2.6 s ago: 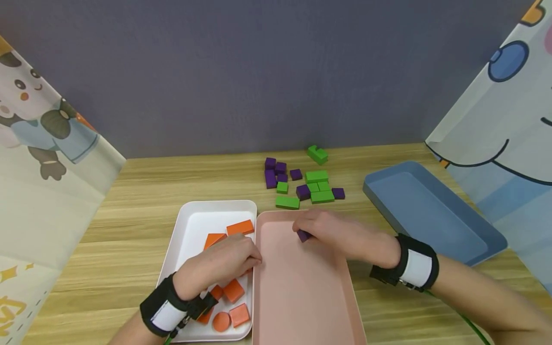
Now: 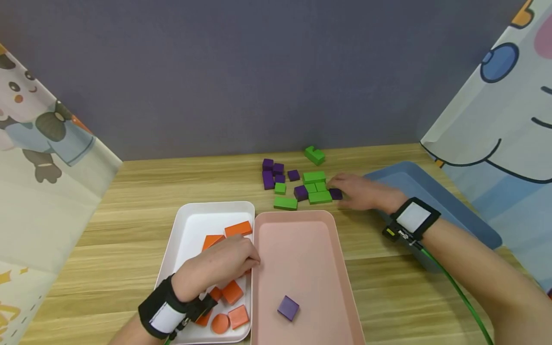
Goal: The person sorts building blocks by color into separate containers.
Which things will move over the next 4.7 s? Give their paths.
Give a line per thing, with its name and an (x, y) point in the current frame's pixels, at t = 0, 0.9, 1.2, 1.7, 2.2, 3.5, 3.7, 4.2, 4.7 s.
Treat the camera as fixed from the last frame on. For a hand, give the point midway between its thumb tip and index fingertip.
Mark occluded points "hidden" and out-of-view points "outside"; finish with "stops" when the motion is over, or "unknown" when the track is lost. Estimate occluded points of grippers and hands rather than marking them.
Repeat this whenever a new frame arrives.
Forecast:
purple square block: (336, 194) (337, 189) (325, 199) (308, 272) (316, 308) stops
right hand: (335, 195) (338, 193) (326, 204) (309, 276) (316, 310) (285, 228) (284, 196) (291, 190) (299, 199)

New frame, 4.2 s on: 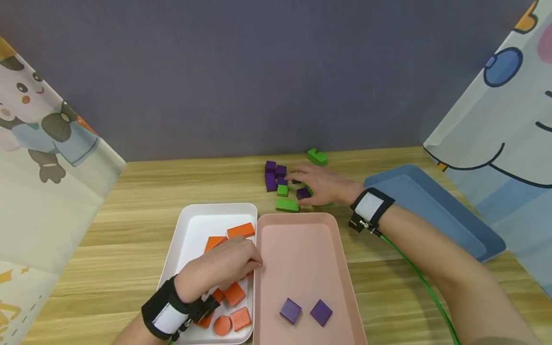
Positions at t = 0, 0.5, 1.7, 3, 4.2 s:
purple cube: (303, 194) (302, 195) (297, 250) (309, 289) (307, 281)
right hand: (294, 192) (301, 201) (295, 255) (307, 290) (291, 177)

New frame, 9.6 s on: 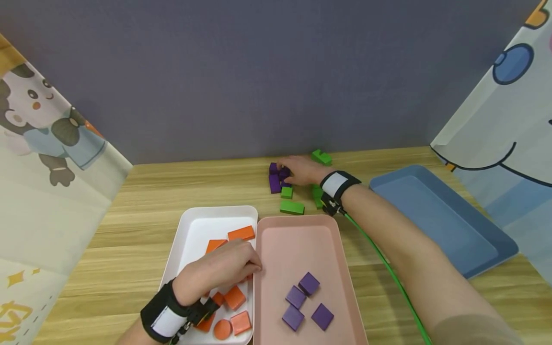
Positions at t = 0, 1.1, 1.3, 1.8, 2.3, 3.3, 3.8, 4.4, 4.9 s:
purple cube: (284, 172) (293, 179) (296, 199) (316, 244) (325, 265) stops
right hand: (283, 176) (291, 184) (295, 202) (315, 248) (329, 269) (320, 265) (287, 198) (288, 178) (292, 192)

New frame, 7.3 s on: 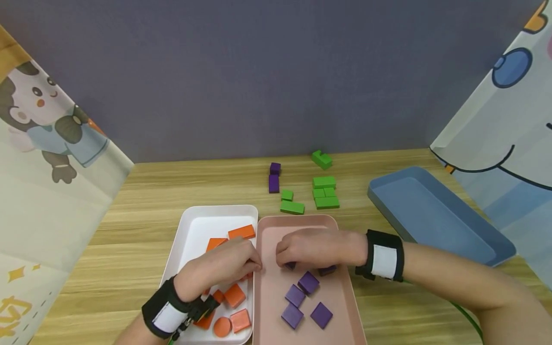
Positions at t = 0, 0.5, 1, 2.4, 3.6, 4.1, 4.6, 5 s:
long purple block: (273, 184) (273, 184) (273, 184) (274, 187) (288, 191) (294, 216) (302, 243) (308, 253)
right hand: (293, 269) (296, 272) (280, 250) (272, 189) (290, 196) (297, 218) (307, 244) (315, 258)

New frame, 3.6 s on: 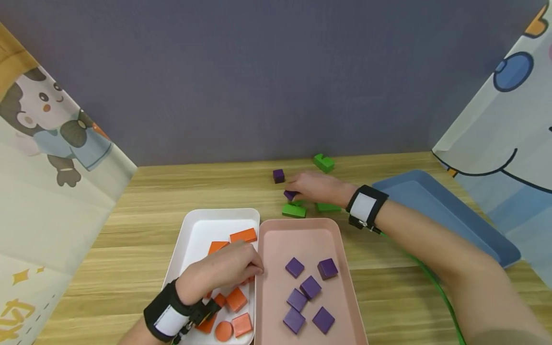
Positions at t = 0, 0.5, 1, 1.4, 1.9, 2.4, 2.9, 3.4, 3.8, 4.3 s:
long purple block: (291, 195) (296, 219) (304, 246) (311, 256) (312, 261) (313, 260) (318, 254) stops
right hand: (292, 199) (300, 221) (309, 247) (318, 262) (318, 266) (317, 265) (278, 223) (262, 184) (271, 186) (287, 188)

